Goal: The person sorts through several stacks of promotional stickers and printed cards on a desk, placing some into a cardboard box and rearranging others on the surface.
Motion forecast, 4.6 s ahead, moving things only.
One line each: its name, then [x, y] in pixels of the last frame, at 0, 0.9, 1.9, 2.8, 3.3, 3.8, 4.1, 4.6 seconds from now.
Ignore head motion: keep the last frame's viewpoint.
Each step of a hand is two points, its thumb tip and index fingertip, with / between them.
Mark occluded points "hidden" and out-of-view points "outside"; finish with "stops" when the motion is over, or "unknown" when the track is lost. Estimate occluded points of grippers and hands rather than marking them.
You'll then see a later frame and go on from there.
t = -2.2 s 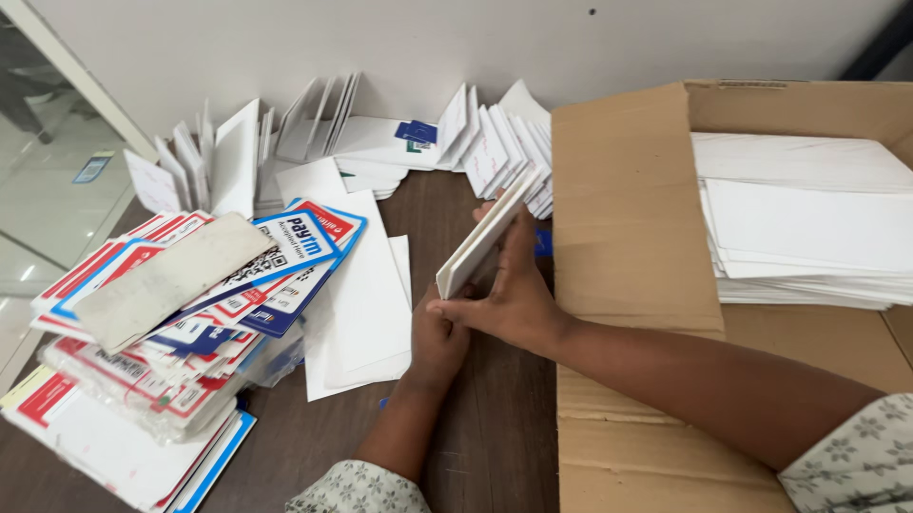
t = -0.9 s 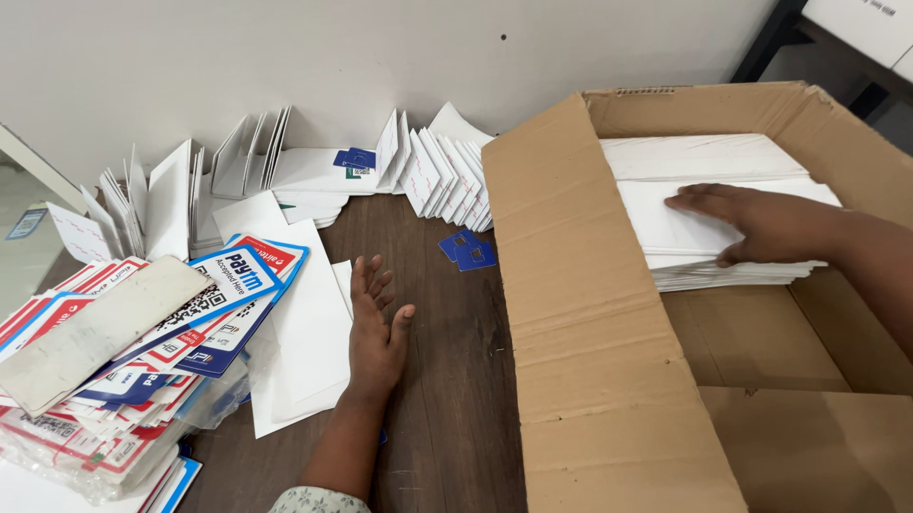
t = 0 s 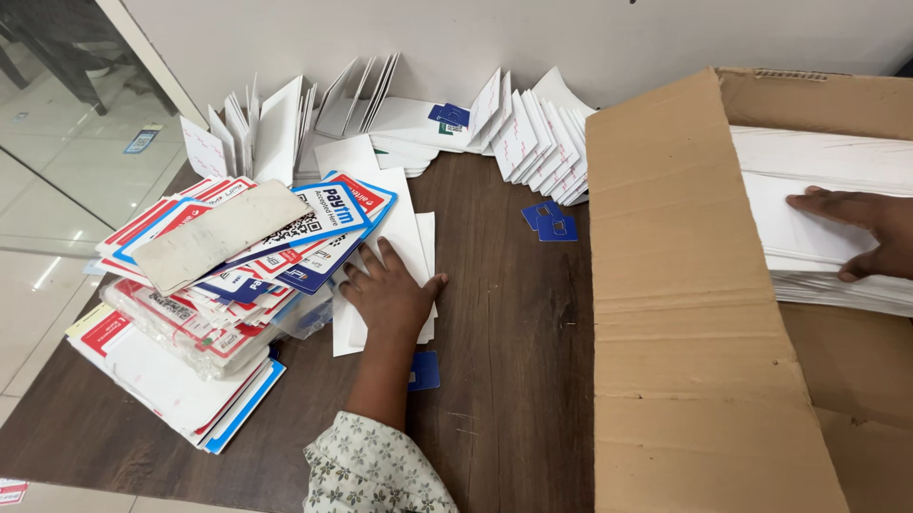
stack of long white envelopes: [835, 224] [808, 218] stops
stack of long white envelopes: [378, 249] [481, 264] [456, 206] [271, 205] [438, 176] [469, 181] [482, 178] [912, 62]
shorter wide white envelopes: hidden hidden hidden [509, 182] [444, 401] stops
left hand: [444, 279]/[377, 243] [467, 265]/[414, 244] [460, 252]/[411, 203] [282, 237]/[299, 209] [436, 247]/[425, 219] [479, 273]/[474, 247] [506, 287]/[489, 270] [521, 281]/[472, 212]
right hand: [839, 276]/[795, 199] [506, 269]/[532, 253] [487, 224]/[505, 194] [536, 190]/[534, 159] [477, 246]/[463, 197] [459, 261]/[506, 180] [464, 270]/[519, 182] [778, 146]/outside

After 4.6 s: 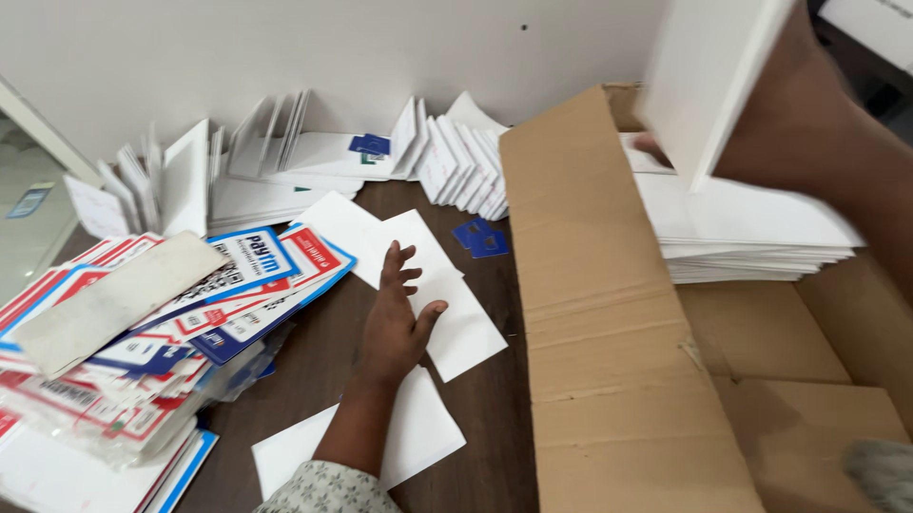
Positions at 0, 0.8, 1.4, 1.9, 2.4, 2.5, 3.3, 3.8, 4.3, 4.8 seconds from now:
stack of long white envelopes: [709, 78] [707, 145] [654, 153] stops
thin bunch of long white envelopes: [421, 282] [421, 282] [421, 282] [414, 278] [428, 297] [429, 297] [437, 293] [441, 307] [449, 321] [452, 329]
left hand: [449, 303]/[390, 242] [444, 297]/[385, 240] [402, 291]/[365, 264] [453, 316]/[404, 277] [461, 303]/[403, 268] [441, 290]/[389, 269] [421, 295]/[417, 289] [410, 291]/[414, 288] [434, 306]/[393, 301] [442, 312]/[392, 316]
right hand: [642, 151]/[678, 10] [745, 172]/[712, 115] [538, 172]/[520, 149] [432, 305]/[461, 256] [427, 289]/[458, 275] [431, 284]/[456, 285] [418, 272]/[446, 259] [428, 239]/[447, 262] [417, 252]/[453, 271] [410, 255]/[447, 278]

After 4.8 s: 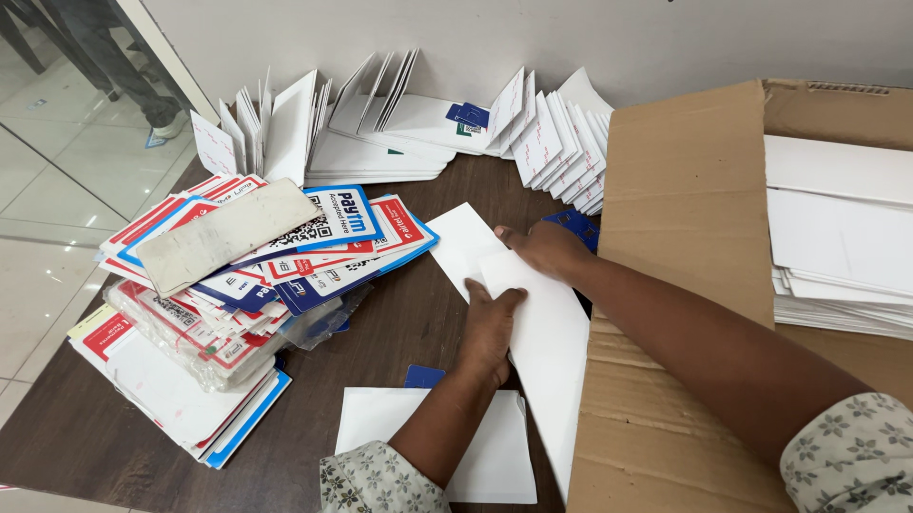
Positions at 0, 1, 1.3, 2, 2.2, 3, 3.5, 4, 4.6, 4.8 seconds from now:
thin bunch of long white envelopes: [525, 313] [522, 310] [497, 263] [527, 135] [467, 186] [721, 31] [899, 168] [854, 163] [786, 183] [786, 183]
left hand: [522, 295]/[468, 288] [518, 281]/[502, 246] [481, 253]/[466, 239] [457, 241]/[417, 193] [474, 247]/[443, 211] [540, 285]/[514, 227] [518, 275]/[495, 224] [508, 268]/[494, 227] [390, 269]/[374, 222] [386, 274]/[374, 224]
right hand: [497, 231]/[528, 261] [502, 229]/[506, 234] [514, 186]/[506, 195] [535, 170]/[530, 141] [495, 227]/[485, 193] [610, 136]/outside [886, 223]/outside [880, 196]/[832, 159] [490, 343]/[478, 318] [496, 348]/[490, 326]

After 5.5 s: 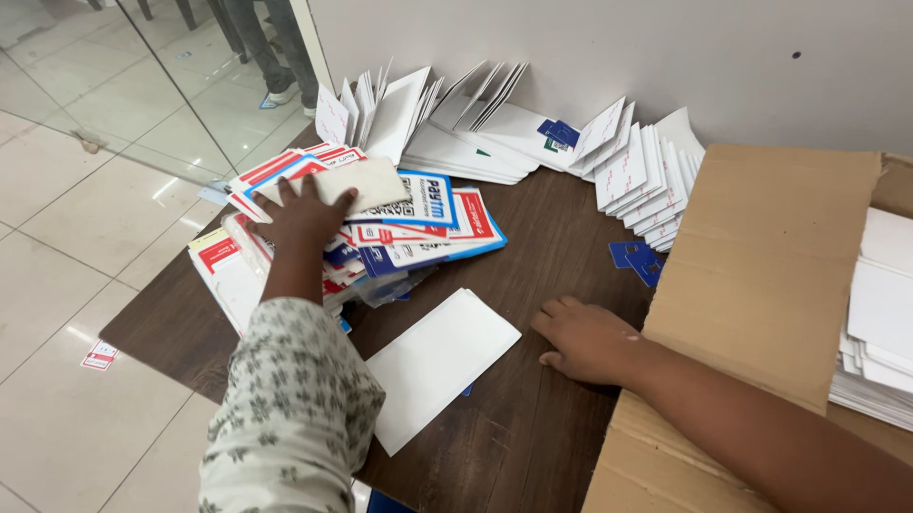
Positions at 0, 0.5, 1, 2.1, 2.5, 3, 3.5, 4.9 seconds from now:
worn cream sheet with Paytm sticker: [357, 194] [444, 248] [515, 265] [580, 329] [586, 331] [541, 323] [546, 326] [611, 211]
bunch of red Airtel QR stickers: [459, 221] [557, 274] [626, 250] [629, 290] stops
blue Paytm QR sticker: [407, 254] [498, 314] [561, 310] hidden hidden [645, 315] stops
overlapping Airtel and blue-bordered QR stickers: [285, 174] [383, 214] [438, 245] [542, 313] stops
red Airtel QR sticker: [314, 157] [352, 193] [403, 214] [420, 221] stops
left hand: [359, 194]/[310, 173] [448, 252]/[400, 211] [561, 271]/[519, 224] [575, 300]/[536, 275] [572, 286]/[549, 284] [559, 289]/[520, 246] [559, 293]/[519, 242] [577, 225]/[560, 218]
right hand: [547, 362]/[542, 331] [553, 364]/[548, 332] [581, 343]/[597, 333] [578, 303]/[594, 263] [589, 283]/[601, 248] [575, 296]/[599, 254] [577, 305]/[603, 261] [610, 244]/[607, 221]

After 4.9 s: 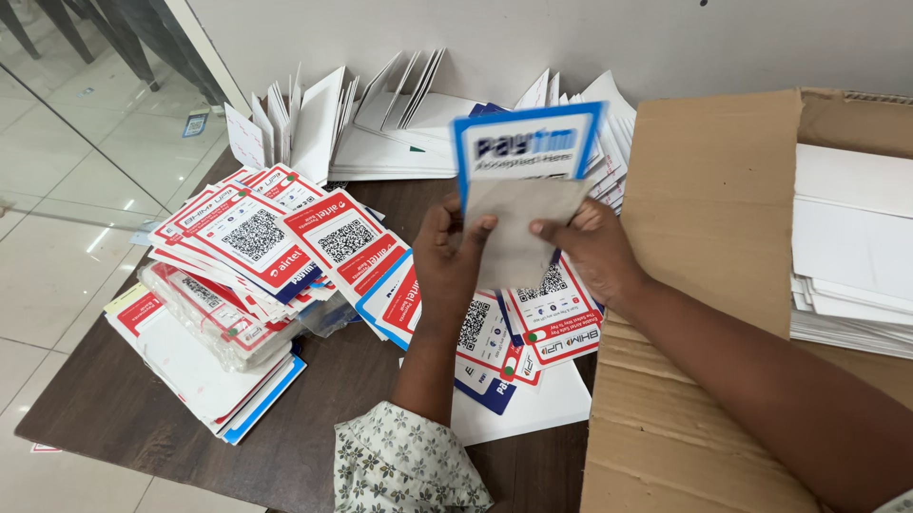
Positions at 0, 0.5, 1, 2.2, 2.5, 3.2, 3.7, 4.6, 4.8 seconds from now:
worn cream sheet with Paytm sticker: [522, 197] [507, 199] [780, 107] [844, 199] [824, 227] [840, 230] stops
bunch of red Airtel QR stickers: [551, 302] [551, 302] [551, 302] [551, 302] [551, 302] [551, 302] [551, 302] [551, 266] [556, 265]
left hand: [493, 215]/[477, 211] [495, 224]/[482, 226] [496, 216]/[508, 202] [531, 286]/[494, 230] [525, 288]/[479, 236] [542, 308]/[500, 250] [545, 306]/[498, 253] [553, 309]/[506, 251] unknown
right hand: [531, 228]/[526, 205] [533, 226]/[521, 204] [822, 88]/[822, 63] [852, 198]/[869, 201] [850, 199]/[896, 189] [538, 293]/[555, 255] [542, 266]/[555, 231] [538, 262]/[561, 240] [540, 259]/[558, 238]

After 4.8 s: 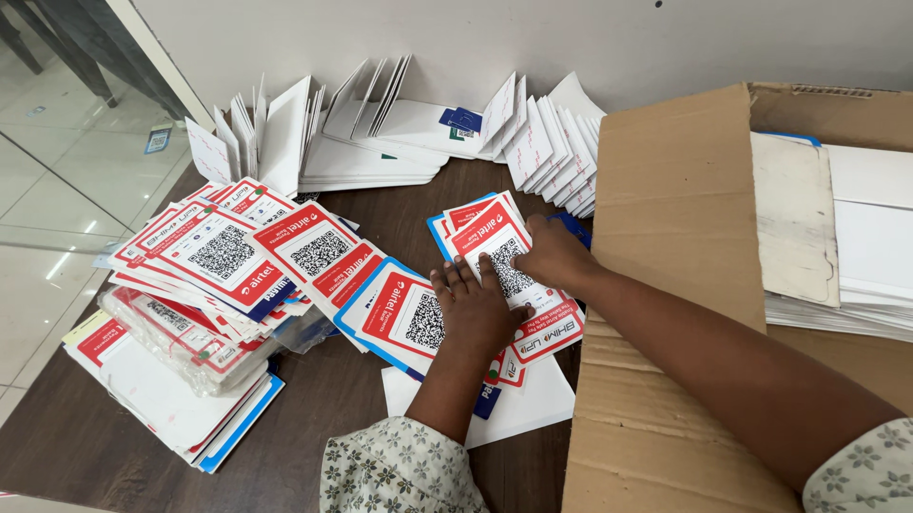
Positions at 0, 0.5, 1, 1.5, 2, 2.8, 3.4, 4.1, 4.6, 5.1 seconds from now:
bunch of red Airtel QR stickers: [511, 274] [511, 268] [499, 216] [505, 199] [490, 221] [496, 201] [471, 223] [726, 105] [799, 205] [787, 201]
blue Paytm QR sticker: [438, 232] [439, 232] [426, 193] [405, 216] [414, 206] [455, 252] stops
right hand: [514, 262]/[531, 240] [513, 261]/[532, 234] [513, 210]/[505, 194] [531, 189]/[524, 174] [514, 207]/[506, 194] [527, 197]/[521, 168] [506, 231]/[488, 198] [764, 82]/[764, 57] [828, 196]/[861, 179] [796, 308]/[777, 186]

